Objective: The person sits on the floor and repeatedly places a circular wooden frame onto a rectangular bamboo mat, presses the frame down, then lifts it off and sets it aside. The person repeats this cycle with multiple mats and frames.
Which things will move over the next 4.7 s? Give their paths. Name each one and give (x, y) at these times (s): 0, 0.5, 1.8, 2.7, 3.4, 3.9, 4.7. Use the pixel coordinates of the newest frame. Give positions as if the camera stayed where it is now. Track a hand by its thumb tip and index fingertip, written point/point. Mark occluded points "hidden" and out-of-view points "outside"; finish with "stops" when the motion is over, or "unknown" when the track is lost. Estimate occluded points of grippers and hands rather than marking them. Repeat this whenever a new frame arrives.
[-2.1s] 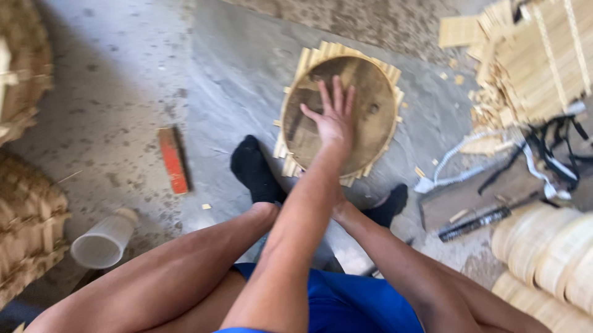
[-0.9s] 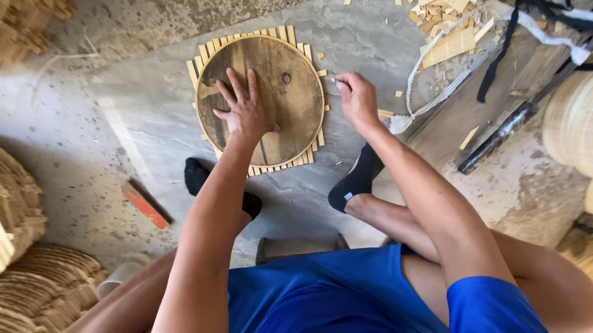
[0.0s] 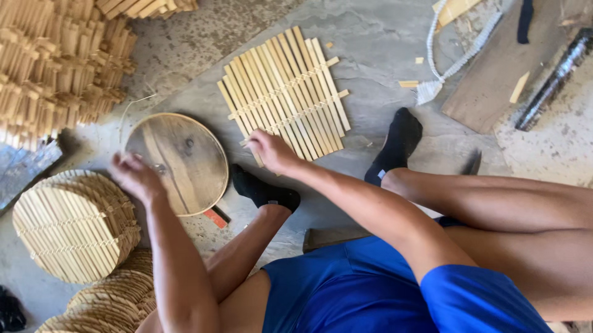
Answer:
round wooden frame disc: (176, 165) (134, 194) stops
bamboo slat mat: (284, 98) (276, 99) outside stops
bamboo slat mat: outside outside outside outside outside (228, 124) (211, 72)
small white marking stick: (246, 142) (340, 83) (348, 70) (368, 25) hidden hidden hidden
left hand: (128, 154)/(119, 156) (228, 119)/(228, 119) (157, 32)/(170, 32) outside outside (204, 180)/(209, 175) (172, 144)/(171, 138)
right hand: (251, 143)/(253, 142) (346, 81)/(344, 84) (353, 64)/(348, 65) (371, 28)/(372, 24) (348, 47)/(344, 50) (345, 40)/(345, 39) (276, 70)/(277, 69)

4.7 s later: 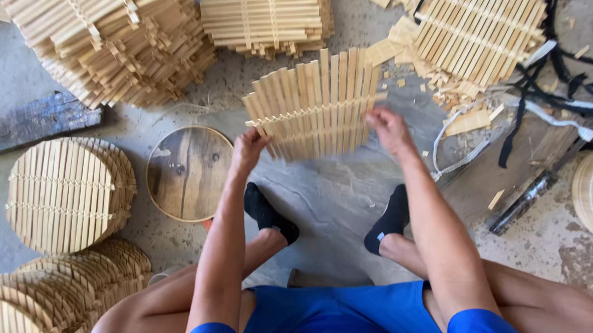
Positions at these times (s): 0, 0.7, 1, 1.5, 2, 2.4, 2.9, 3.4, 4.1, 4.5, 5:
round wooden frame disc: (190, 174) (190, 174) (190, 174) (190, 174) (190, 174) (190, 174) (188, 168) (195, 164) (326, 154) stops
bamboo slat mat: (315, 106) (321, 117) (316, 148) (309, 133) (310, 125) (302, 145) stops
small white marking stick: hidden hidden hidden (314, 93) (329, 84) hidden hidden hidden hidden hidden hidden
left hand: (267, 140)/(267, 136) (272, 143)/(272, 146) (276, 165)/(271, 154) (320, 176)/(308, 151) (320, 179)/(308, 153) (287, 162)/(276, 148) (210, 189)/(213, 191) (208, 199)/(208, 196) (315, 186)/(320, 197) (275, 162)/(274, 160) (271, 165)/(272, 162)
right hand: (368, 119)/(366, 120) (370, 127)/(368, 128) (365, 130)/(367, 130) (318, 92)/(319, 91) (334, 86)/(333, 89) (370, 135)/(367, 138) (360, 132)/(356, 134) (358, 139)/(356, 141) (383, 140)/(380, 143) stops

